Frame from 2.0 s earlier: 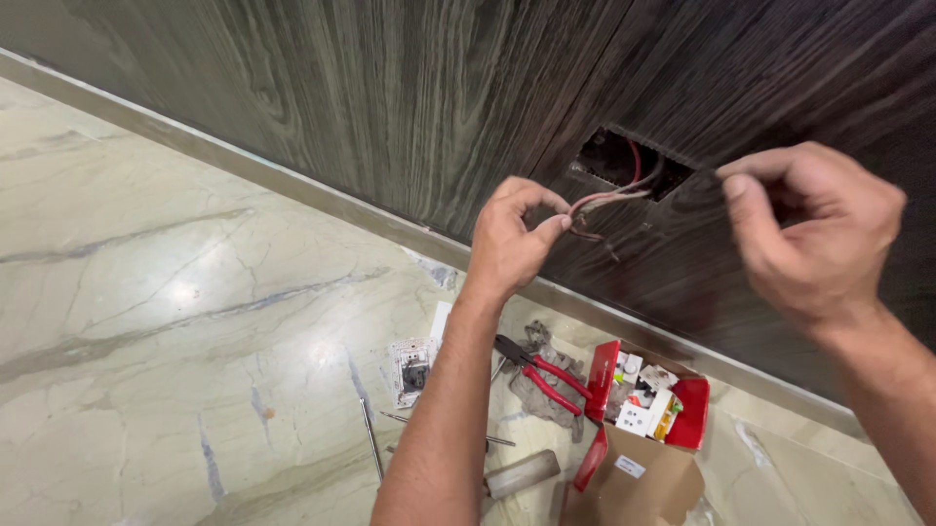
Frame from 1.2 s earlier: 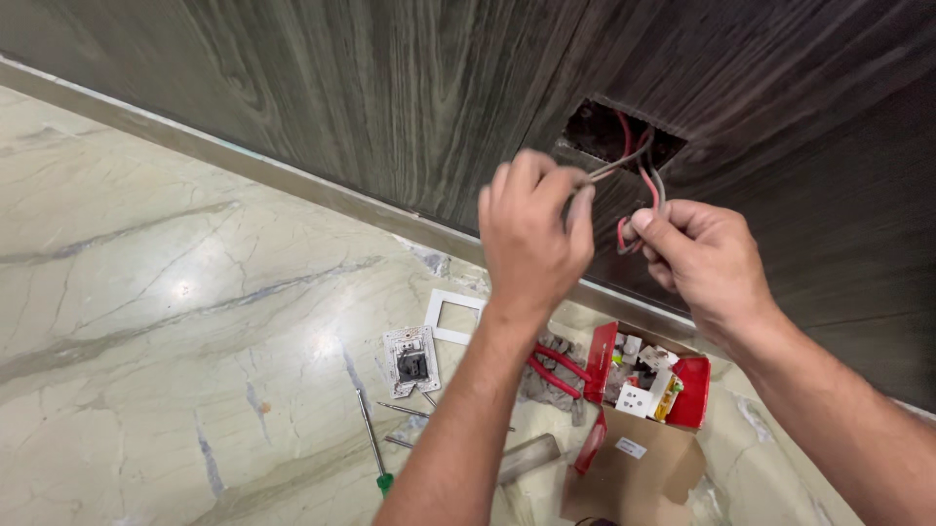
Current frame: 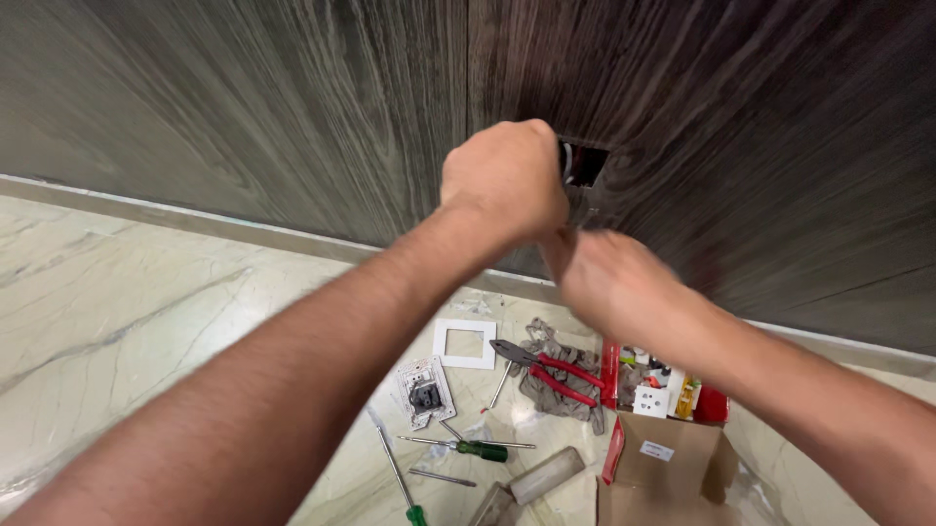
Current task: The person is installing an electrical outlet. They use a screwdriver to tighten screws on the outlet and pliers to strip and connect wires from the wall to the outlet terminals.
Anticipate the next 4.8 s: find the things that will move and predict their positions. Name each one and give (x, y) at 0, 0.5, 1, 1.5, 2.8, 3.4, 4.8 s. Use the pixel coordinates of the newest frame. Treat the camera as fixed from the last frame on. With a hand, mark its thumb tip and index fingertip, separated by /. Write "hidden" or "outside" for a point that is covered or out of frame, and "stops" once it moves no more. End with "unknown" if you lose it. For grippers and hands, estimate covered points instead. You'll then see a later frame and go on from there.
red-handled pliers: (541, 367) (541, 367) (535, 354) (543, 360) (620, 376) (708, 310) (696, 302)
bunch of red and black wires: (565, 164) (579, 189) (554, 188) (572, 188) (578, 169) (591, 172) (583, 175)
left hand: (549, 222)/(530, 187) (558, 193)/(545, 183) (492, 186)/(484, 194) (565, 201)/(567, 201) (613, 204)/(616, 201) stops
right hand: (557, 259)/(549, 234) (649, 350)/(643, 344) (561, 400)/(554, 379) (571, 398)/(560, 355) (637, 416)/(615, 413) (754, 370)/(738, 316) (743, 348)/(744, 339)

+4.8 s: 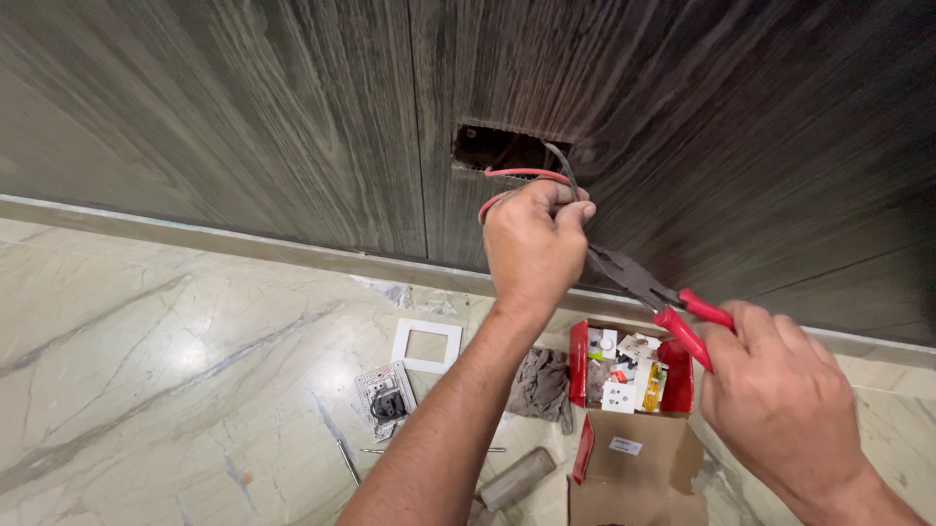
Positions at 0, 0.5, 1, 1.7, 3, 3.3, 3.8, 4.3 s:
red-handled pliers: (667, 305) (648, 335) (681, 321) (670, 310) (671, 334) (675, 314) (675, 311) (660, 318)
right hand: (716, 348)/(717, 338) (709, 409)/(710, 418) (729, 366)/(717, 326) (722, 340)/(717, 315) (701, 390)/(685, 339) (717, 366)/(711, 320) (714, 356)/(712, 325) (702, 376)/(698, 349)

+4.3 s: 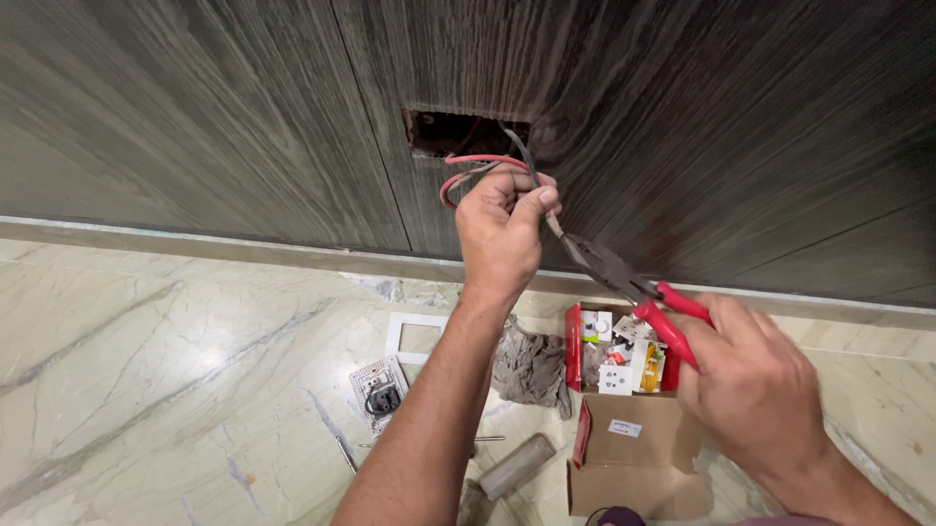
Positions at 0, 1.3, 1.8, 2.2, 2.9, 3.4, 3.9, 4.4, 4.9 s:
red-handled pliers: (648, 300) (673, 304) (671, 299) (664, 295) (664, 296) (662, 297) (662, 297) (641, 315) (626, 324)
left hand: (545, 188)/(549, 189) (570, 198)/(567, 189) (563, 194)/(561, 187) (564, 195)/(559, 189) (559, 195)/(557, 189) (558, 197)/(556, 191) (556, 196)/(554, 189) (559, 191)/(557, 185) (568, 243)/(563, 231)
right hand: (693, 355)/(688, 328) (711, 365)/(708, 312) (719, 354)/(710, 306) (703, 349)/(701, 309) (707, 354)/(699, 307) (703, 351)/(699, 309) (708, 347)/(699, 305) (664, 364)/(659, 380) (675, 343)/(653, 375)

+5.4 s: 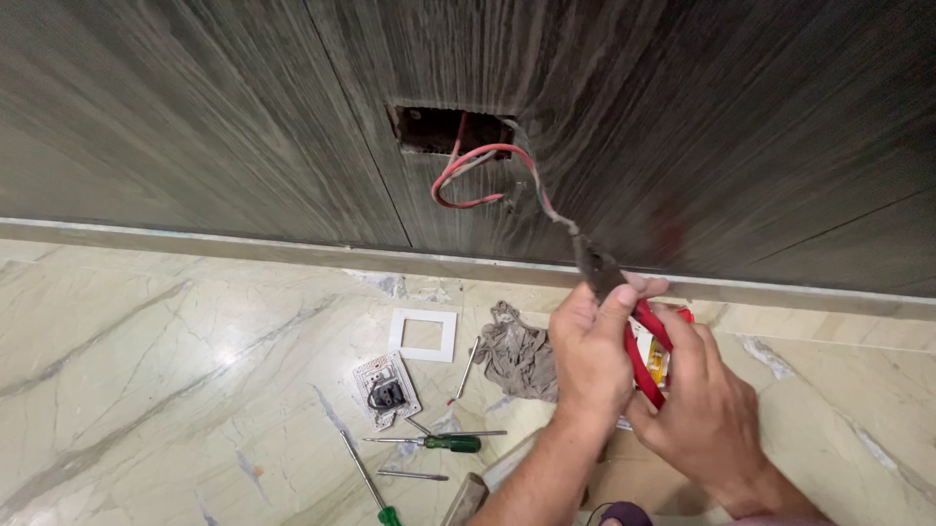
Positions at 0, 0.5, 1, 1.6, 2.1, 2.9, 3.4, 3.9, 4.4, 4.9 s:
red-handled pliers: (629, 310) (644, 318) (630, 323) (641, 335) (641, 336) (676, 304) (673, 299) (671, 299) (670, 302) (650, 321)
left hand: (627, 285)/(643, 278) (556, 203)/(549, 184) (559, 197)/(561, 186) (569, 193)/(571, 181) (571, 193)/(571, 179) (570, 192)/(568, 177) (569, 193)/(566, 177) stops
right hand: (631, 392)/(666, 313) (661, 361)/(683, 312) (649, 388)/(661, 342) (707, 407)/(650, 431) (698, 425)/(692, 414) (707, 363)/(700, 306) (712, 364)/(698, 304) (703, 360)/(691, 297) (704, 363)/(691, 303) (684, 399)/(648, 379)

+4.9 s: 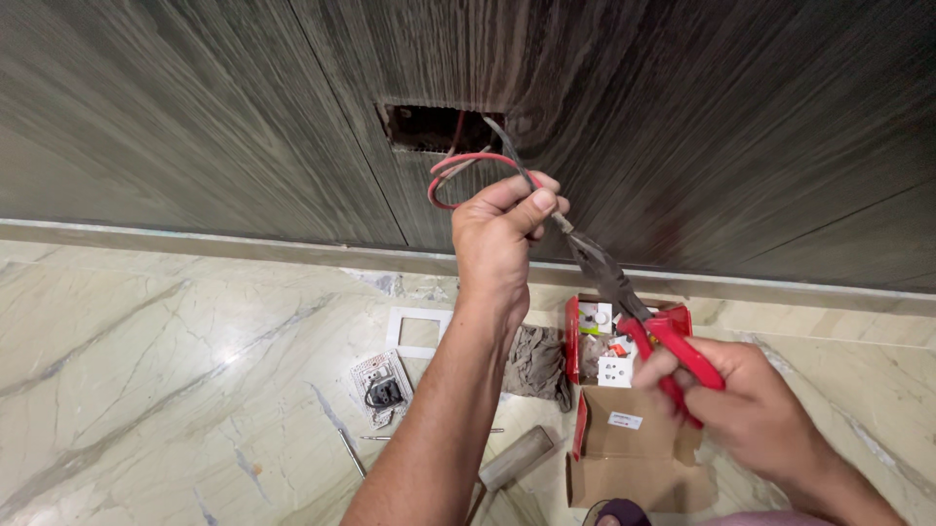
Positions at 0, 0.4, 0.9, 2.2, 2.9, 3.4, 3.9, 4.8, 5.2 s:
red-handled pliers: (641, 317) (619, 339) (560, 371) (485, 400) (454, 421) stops
bunch of red and black wires: (499, 158) (494, 163) (498, 162) (460, 169) (460, 169) (475, 155) (492, 140) hidden hidden
white electrical outlet: (382, 387) (382, 387) (382, 387) (397, 395) (360, 314) (390, 291) (381, 302) (390, 291) (388, 288)
left hand: (552, 193)/(553, 179) (551, 194)/(552, 180) (554, 200)/(555, 185) (380, 406)/(370, 407) (340, 326)/(341, 309) (374, 291)/(381, 278) (363, 299)/(362, 292) (376, 277)/(374, 282) (373, 277)/(371, 281)
right hand: (676, 395)/(641, 375) (674, 406)/(683, 418) (586, 422)/(579, 424) (534, 413)/(524, 399) (537, 415)/(534, 403) (403, 227)/(387, 209) (431, 215)/(440, 211) (422, 213)/(432, 210) (428, 212)/(423, 208)

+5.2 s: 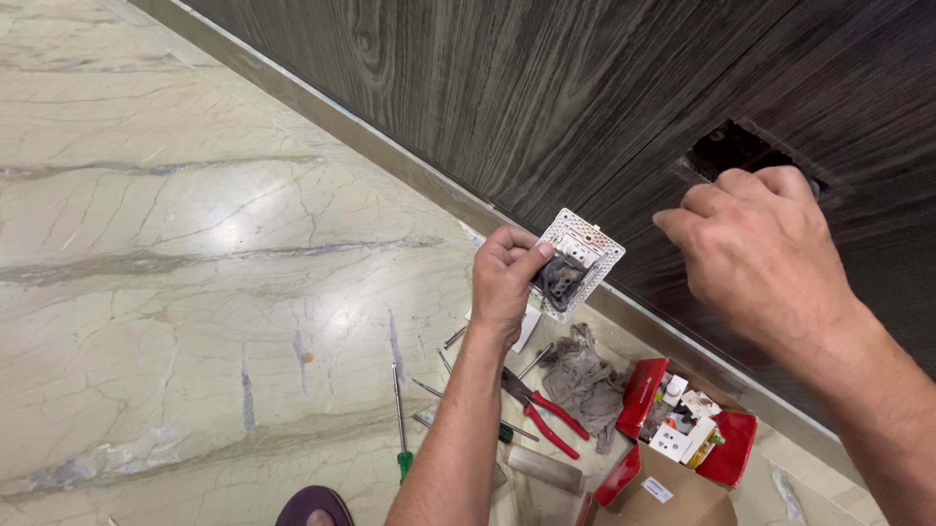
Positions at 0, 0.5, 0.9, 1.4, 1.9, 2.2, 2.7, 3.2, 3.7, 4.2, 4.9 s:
bunch of red and black wires: hidden (666, 197) (715, 188) (722, 189) (734, 193) (741, 194) (755, 195) (764, 192) (772, 195) (767, 199) (763, 199)
white electrical outlet: (572, 264) (589, 249) (596, 245) (598, 245) (598, 244) (598, 245) (599, 248) (597, 242) (623, 252) (607, 263) (608, 277)
left hand: (546, 245)/(540, 247) (559, 246)/(557, 238) (565, 242)/(564, 236) (569, 242)/(568, 236) (567, 241)/(566, 237) (569, 242)/(567, 236) (568, 249)/(566, 244) (563, 241)/(563, 241) (605, 244)/(613, 216) (594, 249)/(612, 227) (579, 220)/(648, 223)
right hand: (690, 228)/(675, 221) (690, 197)/(697, 198) (672, 215)/(683, 215) (664, 225)/(676, 224) (658, 237)/(663, 238) (662, 241)/(647, 211) (629, 242)/(626, 233) (651, 234)/(648, 227) (664, 223)/(678, 224) (645, 236)/(655, 228) (642, 242)/(652, 239)

